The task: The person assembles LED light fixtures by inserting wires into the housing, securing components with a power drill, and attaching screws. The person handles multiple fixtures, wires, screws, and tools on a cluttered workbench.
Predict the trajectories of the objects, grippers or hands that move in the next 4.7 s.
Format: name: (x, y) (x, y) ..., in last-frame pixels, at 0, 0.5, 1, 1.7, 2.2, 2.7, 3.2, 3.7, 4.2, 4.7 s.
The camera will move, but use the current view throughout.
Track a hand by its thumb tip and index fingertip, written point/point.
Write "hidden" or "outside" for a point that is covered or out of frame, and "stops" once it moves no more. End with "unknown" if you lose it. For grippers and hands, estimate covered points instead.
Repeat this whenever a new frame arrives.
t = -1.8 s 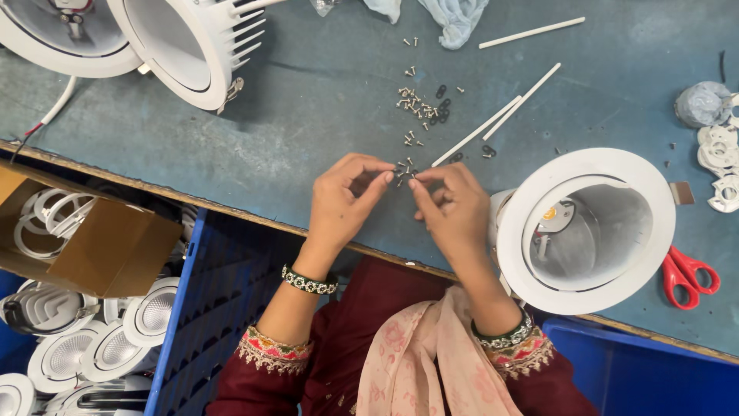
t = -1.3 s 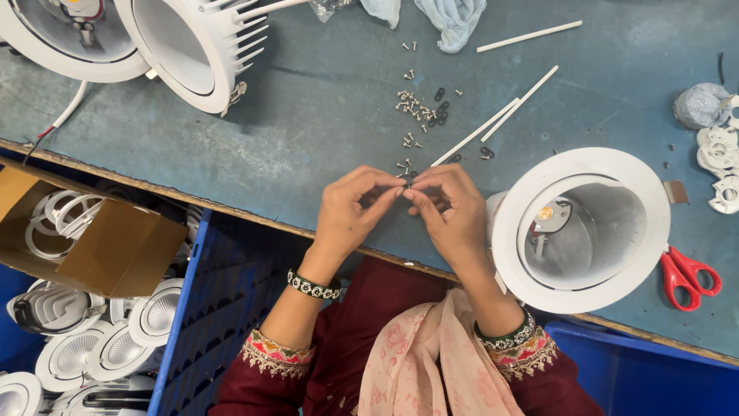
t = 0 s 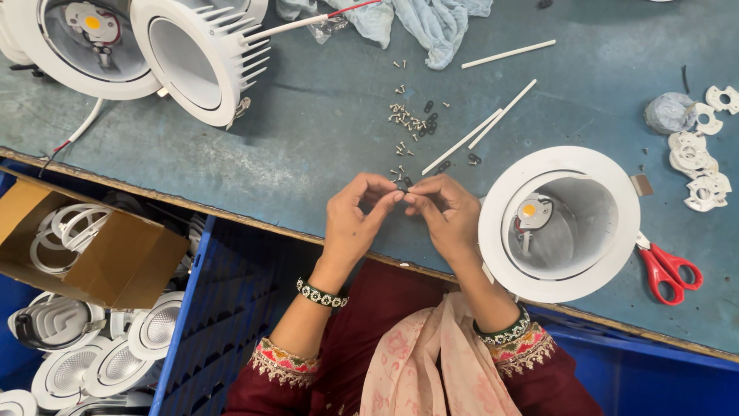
small black cable clamp: (402, 188) (398, 253) (452, 339) (561, 248) hidden hidden hidden hidden hidden hidden
small silver screw: (404, 194) (402, 267) (459, 261) (563, 250) hidden hidden hidden hidden hidden hidden
left hand: (397, 195)/(392, 187) (396, 260)/(395, 249) (442, 355)/(444, 340) (554, 252)/(550, 240) (550, 247)/(547, 248) (563, 245)/(557, 243) (560, 242)/(557, 239) (566, 242)/(564, 241) stops
right hand: (411, 194)/(414, 192) (405, 256)/(403, 250) (450, 342)/(451, 334) outside outside outside outside outside outside outside

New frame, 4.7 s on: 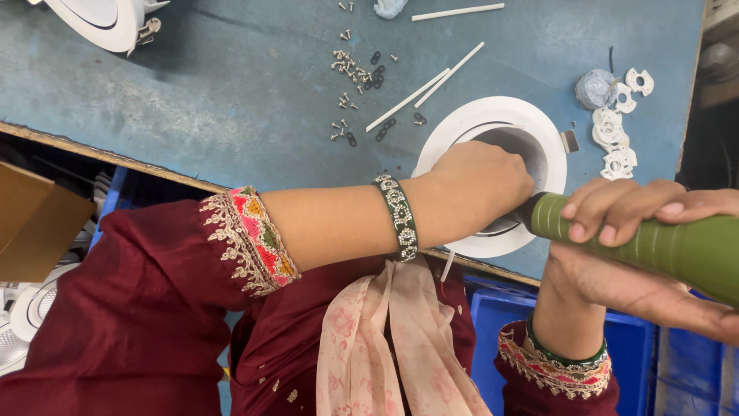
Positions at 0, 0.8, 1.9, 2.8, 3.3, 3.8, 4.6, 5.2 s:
green electric screwdriver: (656, 243) (655, 243) (653, 233) (654, 228) (654, 224) (660, 228) (652, 277) (646, 260)
left hand: (497, 198)/(496, 197) (497, 197)/(497, 197) (495, 177)/(492, 171) (488, 184)/(490, 182) (487, 185)/(486, 183) (485, 184)/(485, 181) (431, 199)/(428, 202) (434, 200)/(434, 200)
right hand: outside/(651, 210) outside/(649, 217) outside/(682, 217) outside/(675, 214) outside/(671, 216) outside/(673, 219) outside/(655, 259) outside/(652, 232)

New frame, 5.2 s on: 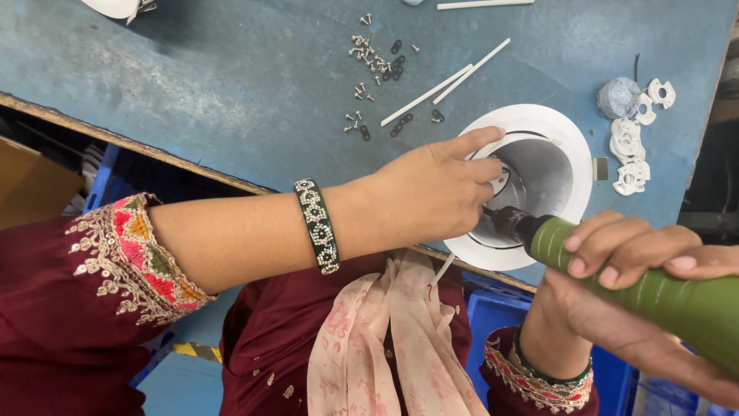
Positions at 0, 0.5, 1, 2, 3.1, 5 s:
green electric screwdriver: (658, 287) (649, 292) (646, 295) (652, 293) (670, 311) (569, 288)
left hand: (449, 209)/(448, 208) (461, 213)/(455, 205) (464, 219)/(455, 211) (470, 224)/(459, 223) (464, 228)/(453, 228) (467, 238)/(454, 245)
right hand: outside/(673, 263) outside/(663, 267) (730, 415)/(659, 265) (722, 410)/(672, 271) outside/(699, 295) (597, 314)/(664, 287)

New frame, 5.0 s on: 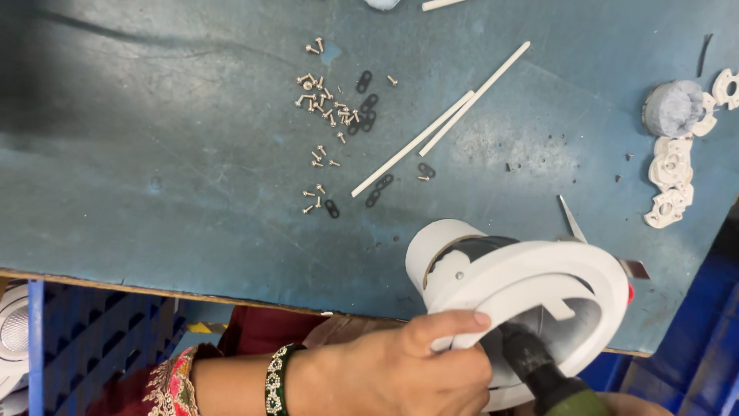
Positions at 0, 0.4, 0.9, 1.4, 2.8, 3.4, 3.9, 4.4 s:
white downlight with sleeved cable: (520, 314) (519, 302) (513, 285) (501, 248) (117, 43) outside outside outside
green electric screwdriver: (572, 399) (616, 348) (671, 331) hidden hidden hidden hidden hidden
roll of tape: hidden hidden hidden hidden (454, 233) (454, 251) (457, 235) (462, 220)
left hand: (456, 385)/(441, 387) (473, 355)/(450, 365) (463, 339)/(462, 345) (464, 340)/(477, 324) (182, 115)/(149, 105) (168, 11)/outside outside outside
right hand: outside (595, 365)/(678, 346) (585, 306)/(661, 276) (455, 231)/(510, 188) (429, 258)/(502, 213) (431, 272)/(489, 232) (435, 256)/(492, 217) (442, 240)/(495, 204)

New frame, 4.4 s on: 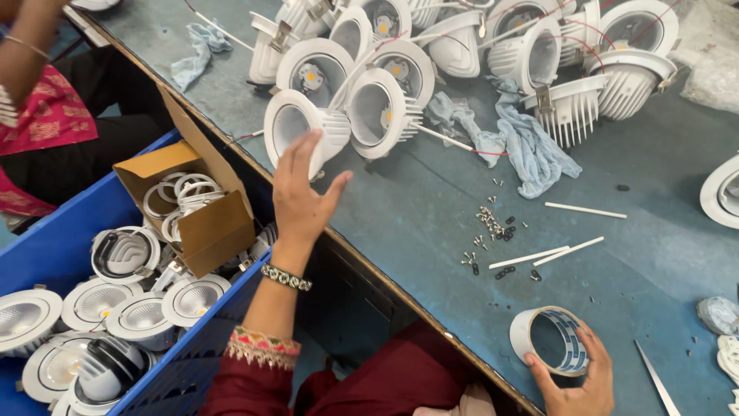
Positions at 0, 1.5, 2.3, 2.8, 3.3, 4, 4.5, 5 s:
white downlight with loose red and black wires: (568, 110) (568, 110) (582, 113) (568, 123) (574, 141) (577, 119) (583, 176) (542, 325)
roll of tape: (551, 342) (536, 344) (531, 346) (530, 346) (534, 348) (535, 348) (533, 350) hidden
left hand: (352, 175)/(317, 129) (379, 164)/(382, 148) (606, 135)/(618, 81) (600, 206)/(605, 134) (583, 167)/(590, 154) (589, 101)/(570, 108) (571, 168)/(553, 178) (540, 294)/(517, 285)
right hand: (530, 357)/(581, 335) (509, 359)/(564, 333) (499, 363)/(571, 338) (503, 362)/(568, 336) (504, 364)/(569, 335) (502, 365)/(572, 338) (496, 368)/(583, 341) (495, 367)/(529, 350)

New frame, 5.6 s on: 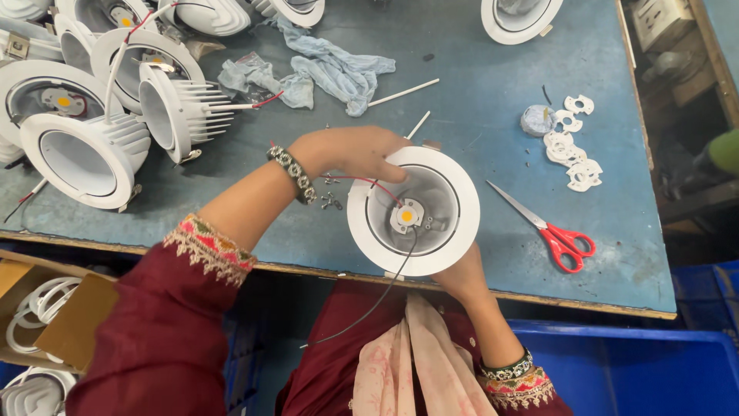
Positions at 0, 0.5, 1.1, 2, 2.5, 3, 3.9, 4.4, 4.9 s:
white downlight with loose red and black wires: (413, 211) (411, 213) (394, 213) (362, 218) (367, 215) (377, 214) (380, 219) stops
left hand: (405, 183)/(418, 162) (253, 191)/(257, 183) (363, 222)/(347, 172) (364, 189)/(365, 164) (363, 190)/(365, 165) (373, 191)/(375, 167) (245, 406)/(196, 359) unknown
right hand: (418, 252)/(425, 235) (409, 258)/(424, 226) (400, 253)/(422, 219) (381, 282)/(410, 222) (384, 279)/(413, 221) (388, 277)/(413, 225) (393, 270)/(414, 229) stops

